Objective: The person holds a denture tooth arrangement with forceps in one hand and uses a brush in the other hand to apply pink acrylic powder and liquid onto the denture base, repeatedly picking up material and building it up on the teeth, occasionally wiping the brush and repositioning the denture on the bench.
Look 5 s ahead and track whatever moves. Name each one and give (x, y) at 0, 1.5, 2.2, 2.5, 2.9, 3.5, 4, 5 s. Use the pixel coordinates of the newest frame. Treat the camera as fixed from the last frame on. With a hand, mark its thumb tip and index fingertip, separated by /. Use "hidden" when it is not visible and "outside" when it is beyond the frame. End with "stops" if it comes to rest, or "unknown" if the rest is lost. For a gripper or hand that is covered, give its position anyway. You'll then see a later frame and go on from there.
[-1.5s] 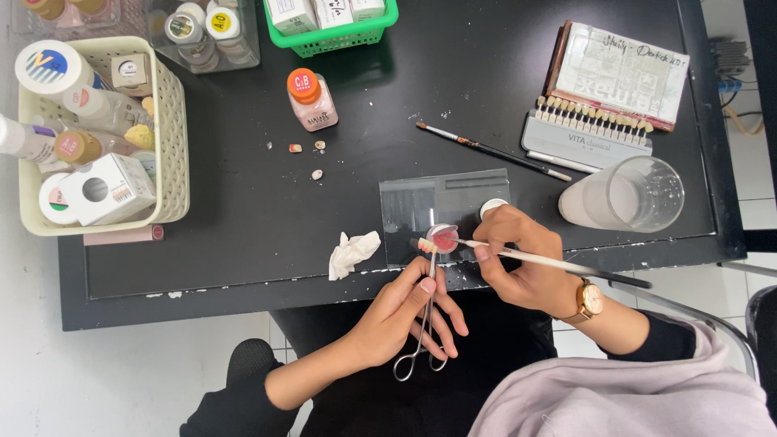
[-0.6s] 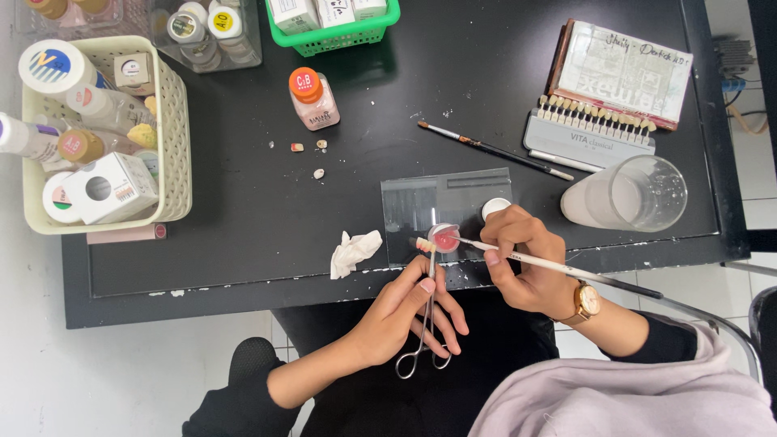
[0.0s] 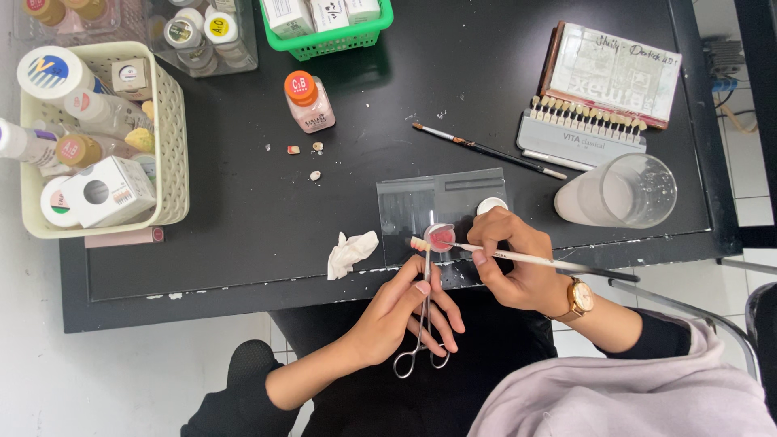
white-handled brush: (544, 261) (529, 298) stops
right hand: (478, 247)/(486, 246) (472, 271)/(489, 279) stops

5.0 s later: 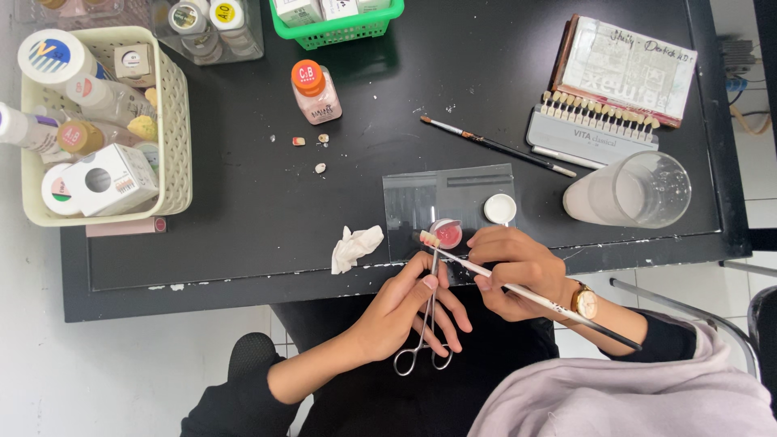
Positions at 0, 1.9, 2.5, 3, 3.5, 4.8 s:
right hand: (477, 272)/(493, 271) (492, 271)/(507, 274) (481, 274)/(495, 275) stops

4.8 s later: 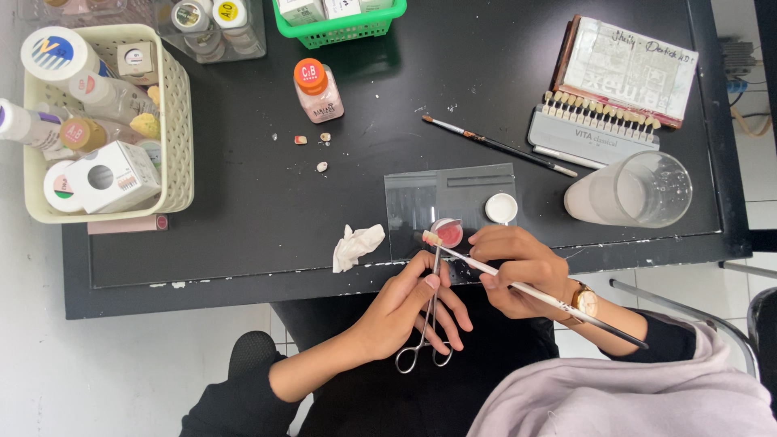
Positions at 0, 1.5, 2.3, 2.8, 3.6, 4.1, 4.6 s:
steel locking forceps: (431, 311) (453, 332) (488, 317) (425, 296) (384, 249) (372, 226) (371, 232)
denture teeth with pink base: (432, 238) (480, 284) (544, 241) (514, 235) (454, 306) (439, 269) (436, 271)
white-handled brush: (540, 295) (573, 257) (635, 224) (589, 234) (555, 223) (558, 276) (555, 261)
left hand: (433, 273)/(442, 284) (450, 310)/(459, 309) (510, 350)/(503, 284) (416, 320)/(419, 283) (368, 224)/(391, 246) (364, 209)/(384, 230) (367, 216)/(386, 235)
right hand: (483, 268)/(500, 268) (488, 293)/(523, 249) (537, 270)/(593, 219) (496, 269)/(549, 215) (525, 221)/(529, 215) (529, 275)/(515, 256) (525, 260)/(510, 245)

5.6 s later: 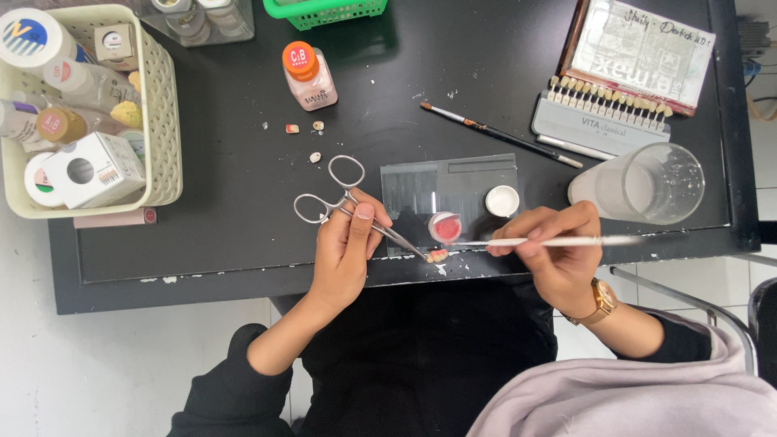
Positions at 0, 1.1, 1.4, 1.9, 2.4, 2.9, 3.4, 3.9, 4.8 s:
white-handled brush: (552, 242) (560, 279) (561, 278) (561, 279) (561, 277) (564, 281) (532, 276) (571, 258) (562, 266)
small jar of pink acrylic: (446, 227) (446, 227) (446, 227) (446, 227) (446, 227) (446, 227) (444, 220) (440, 208) (440, 208)
right hand: (525, 241)/(542, 230) (501, 263)/(526, 260) (505, 261)/(528, 262) (501, 259)/(526, 258) (502, 258)/(527, 257) (504, 264)/(526, 263) (505, 280)/(484, 268) (535, 259)/(522, 246) (520, 264)/(510, 252)

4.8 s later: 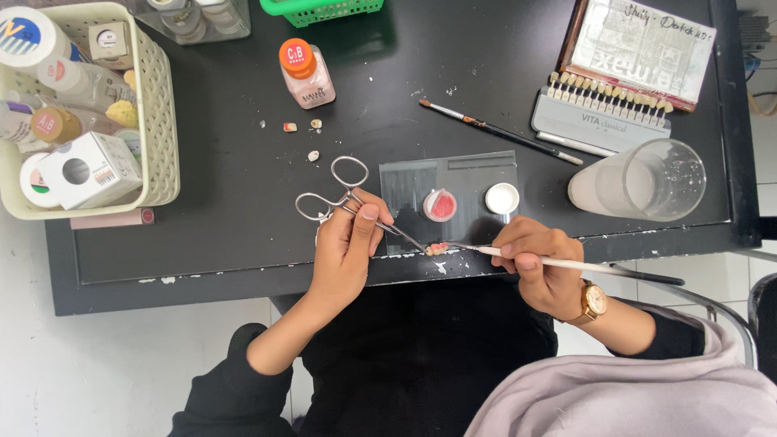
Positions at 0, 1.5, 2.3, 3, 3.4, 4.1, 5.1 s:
white-handled brush: (562, 263) (562, 261) (563, 266) (569, 247) (574, 243) (547, 269) (558, 285)
right hand: (520, 261)/(510, 249) (521, 258)/(509, 248) (522, 261)/(513, 252) (538, 232)/(527, 229) (536, 233)/(542, 223) (494, 236)/(515, 243) (499, 247)/(520, 261)

